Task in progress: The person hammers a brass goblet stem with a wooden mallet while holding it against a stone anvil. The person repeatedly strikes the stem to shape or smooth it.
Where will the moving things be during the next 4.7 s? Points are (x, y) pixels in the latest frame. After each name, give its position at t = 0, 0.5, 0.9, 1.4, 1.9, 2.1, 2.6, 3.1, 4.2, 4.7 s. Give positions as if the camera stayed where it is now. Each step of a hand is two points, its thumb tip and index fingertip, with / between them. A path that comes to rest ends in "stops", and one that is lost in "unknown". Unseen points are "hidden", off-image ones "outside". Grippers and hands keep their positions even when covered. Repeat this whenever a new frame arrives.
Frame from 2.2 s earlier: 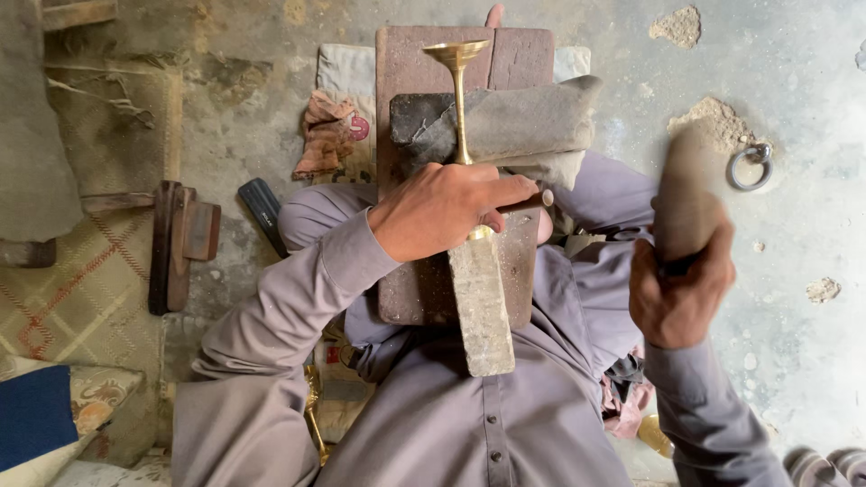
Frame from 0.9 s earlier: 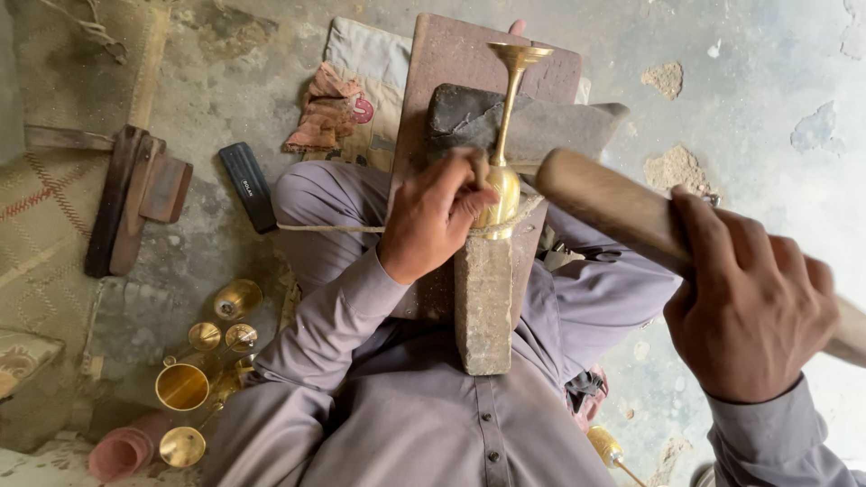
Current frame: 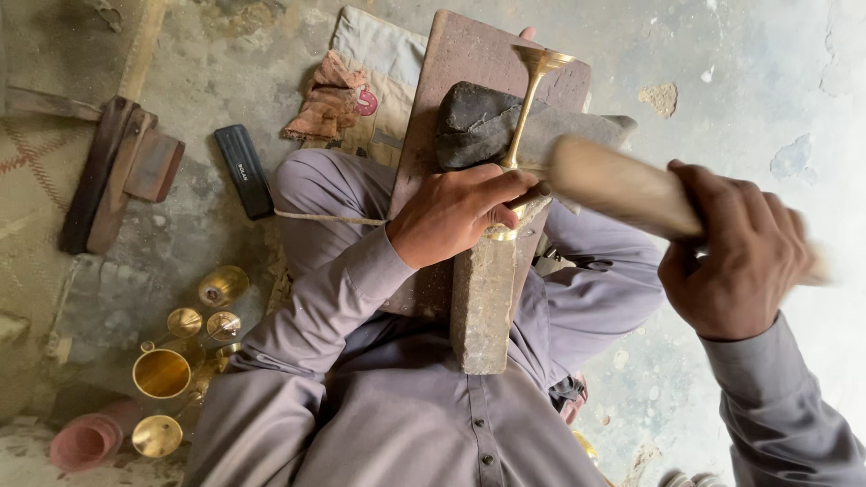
wooden mallet stick: (677, 207) (590, 132) (568, 143) (534, 132) (600, 129) (652, 198) (674, 157) (637, 171) (616, 141) (672, 250)
small metal chisel: (525, 196) (479, 182) (460, 184) (463, 182) (488, 194) (503, 174) (548, 192) (529, 186) (487, 186) (521, 188)
left hand: (515, 216)/(532, 183) (495, 201)/(482, 175) (482, 193)/(467, 190) (486, 197)/(469, 192) (503, 215)/(495, 183) (513, 195)/(511, 157) (538, 214)/(553, 180) (529, 211)/(533, 178) (507, 200)/(487, 192) (526, 216)/(528, 183)
right hand: (699, 225)/(682, 174) (628, 136)/(621, 101) (573, 120)/(547, 89) (568, 130)/(540, 86) (638, 160)/(633, 103) (651, 200)/(682, 175) (633, 204)/(668, 179) (660, 185)/(655, 158) (614, 135)/(616, 117) (614, 282)/(637, 289)

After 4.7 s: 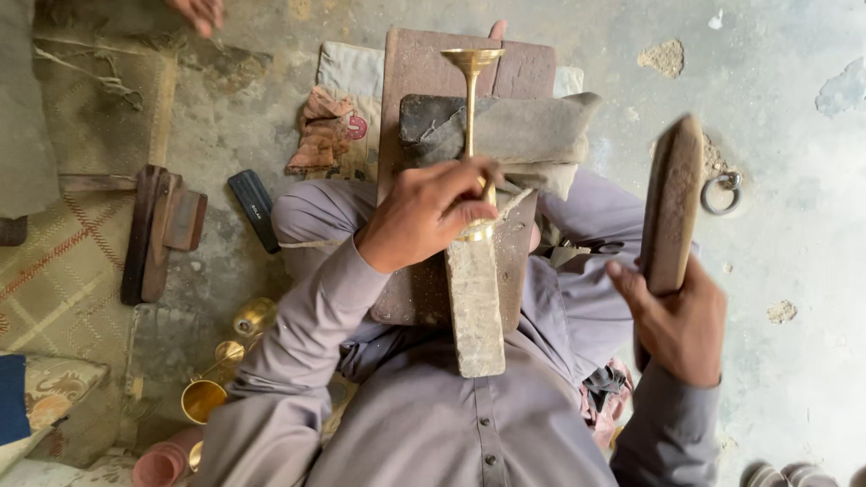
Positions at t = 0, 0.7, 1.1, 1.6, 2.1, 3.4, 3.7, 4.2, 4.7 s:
wooden mallet stick: (671, 223) (645, 258) (692, 277) (659, 256) (629, 266) (637, 239) (660, 227) (630, 226) (666, 218)
small metal chisel: (489, 185) (526, 216) (524, 215) (528, 213) (520, 220) (521, 210) (519, 211) (518, 208) (514, 206)
left hand: (498, 213)/(496, 180) (499, 221)/(536, 200) (499, 216)/(539, 198) (501, 224)/(534, 199) (495, 221)/(531, 201) (502, 228)/(530, 193) (500, 228)/(525, 197) (506, 228)/(526, 194) (508, 229)/(516, 194)
right hand: (613, 267)/(643, 270) (643, 310)/(669, 261) (636, 313)/(677, 272) (658, 300)/(684, 252) (652, 278)/(664, 251) (650, 262)/(666, 222) (628, 274)/(653, 229) (645, 256)/(660, 217) (632, 259)/(655, 211)

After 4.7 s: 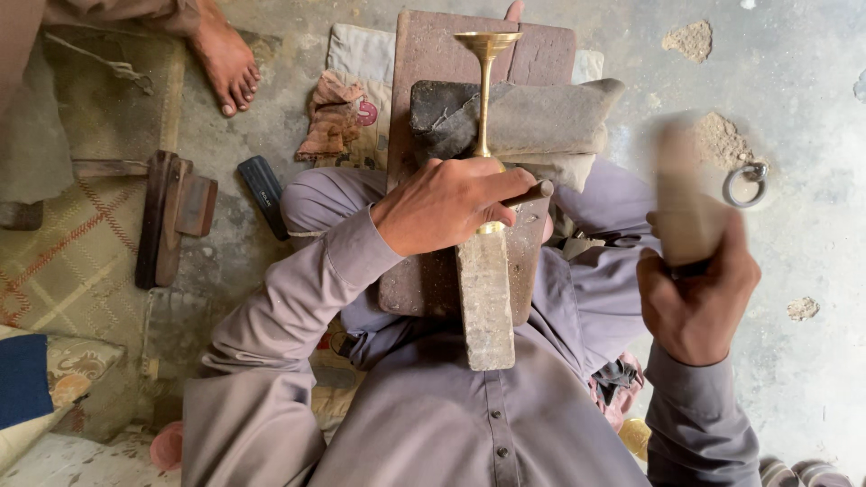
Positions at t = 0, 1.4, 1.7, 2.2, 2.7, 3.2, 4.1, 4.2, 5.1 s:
wooden mallet stick: (687, 210) (652, 124) (607, 172) (625, 105) (650, 103) (591, 108) (590, 125) (574, 80) (547, 62)
small metal chisel: (524, 196) (509, 188) (505, 197) (507, 186) (503, 184) (502, 184) (491, 180) (487, 170) (488, 150)
left hand: (516, 220)/(525, 183) (510, 211)/(514, 173) (515, 218)/(507, 188) (512, 213)/(503, 176) (514, 209)/(505, 183) (515, 208)/(508, 174) (506, 197)/(486, 168) (502, 196)/(487, 158) (498, 174)/(483, 146)
right hand: (648, 253)/(676, 202) (618, 189)/(639, 155) (649, 190)/(644, 168) (617, 170)/(631, 137) (605, 172)/(632, 127) (604, 173)/(615, 119) (625, 113)/(608, 108) (599, 119)/(597, 102) (557, 104)/(577, 67)

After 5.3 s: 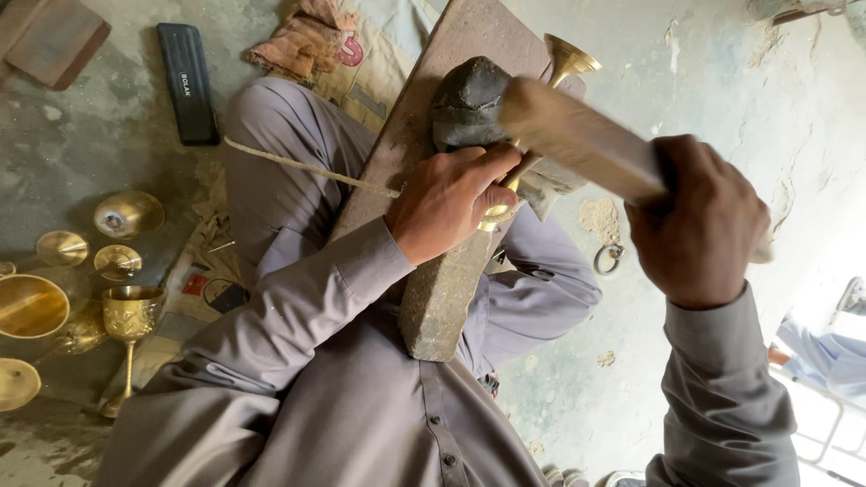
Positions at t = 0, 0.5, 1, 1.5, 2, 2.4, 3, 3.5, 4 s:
wooden mallet stick: (622, 165) (764, 156) (654, 179) (654, 173) (653, 175) (740, 133) (708, 115) (704, 117) (633, 145)
small metal chisel: (517, 170) (509, 169) (509, 175) (513, 172) (507, 177) (507, 169) (479, 163) (483, 176) (479, 178)
left hand: (517, 197)/(517, 161) (513, 193)/(513, 162) (512, 196)/(511, 161) (514, 199)/(510, 168) (515, 197)/(509, 168) (509, 192)/(500, 169) (497, 185)/(488, 160) (497, 197)/(486, 166) (496, 196)/(478, 176)
right hand: (632, 167)/(653, 163) (663, 189)/(670, 189) (676, 182)/(687, 180) (690, 185)/(697, 182) (694, 183)/(702, 176) (679, 192)/(712, 165) (673, 175)/(693, 156) (670, 168)/(682, 170) (670, 165)/(679, 134)

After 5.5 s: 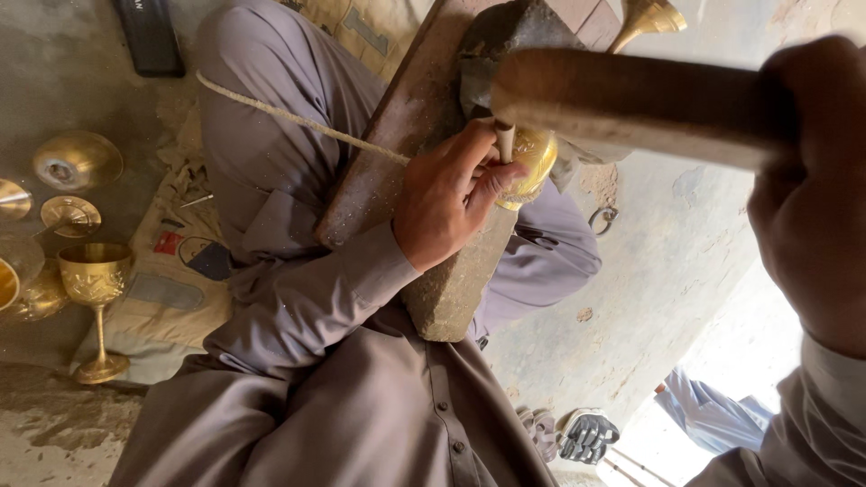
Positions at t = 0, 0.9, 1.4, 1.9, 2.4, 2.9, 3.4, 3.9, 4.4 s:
wooden mallet stick: (704, 115) (709, 221) (777, 208) (819, 212) (733, 172) (754, 182) (720, 212) (691, 219) (705, 227)
small metal chisel: (505, 146) (539, 147) (559, 148) (563, 151) (564, 154) (570, 154) (563, 155) (557, 161) (543, 136)
left hand: (527, 170)/(514, 142) (523, 155)/(489, 111) (564, 180)/(566, 134) (568, 181)/(564, 139) (570, 181)/(567, 143) (575, 181)/(571, 146) (571, 180)/(571, 146) (563, 182)/(565, 141) (552, 160)/(548, 132)
right hand: (755, 129)/(770, 108) (760, 236)/(794, 200) (722, 264)/(768, 240) (764, 231)/(858, 189) (754, 237)/(790, 181) (763, 237)/(777, 178) (756, 256)/(794, 200) (739, 264)/(760, 217) (712, 272)/(753, 243)

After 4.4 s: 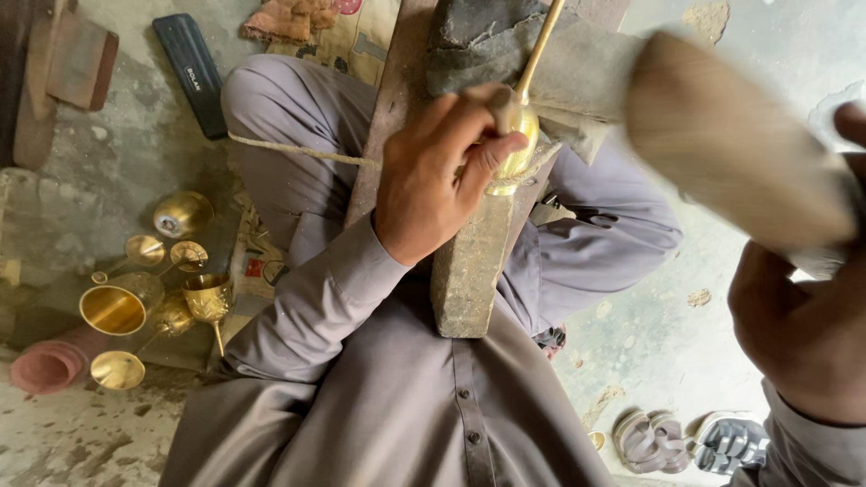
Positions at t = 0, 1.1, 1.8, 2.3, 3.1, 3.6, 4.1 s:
wooden mallet stick: (751, 169) (678, 95) outside (634, 15) outside (639, 22) (619, 84)
small metal chisel: (503, 116) (513, 119) (512, 105) (521, 108) (521, 118) (526, 120) (520, 142)
left hand: (520, 138)/(508, 110) (523, 144)/(510, 93) (524, 139)/(505, 114) (528, 144)/(514, 112) (526, 153)/(515, 119) (528, 158)/(519, 126) (531, 171)/(525, 123)
right hand: (779, 224)/(816, 177) (788, 148)/(769, 48) (661, 62)/(714, 26) (711, 22)/outside (697, 53)/(702, 38) (718, 45)/(699, 54) (703, 87)/(706, 98)

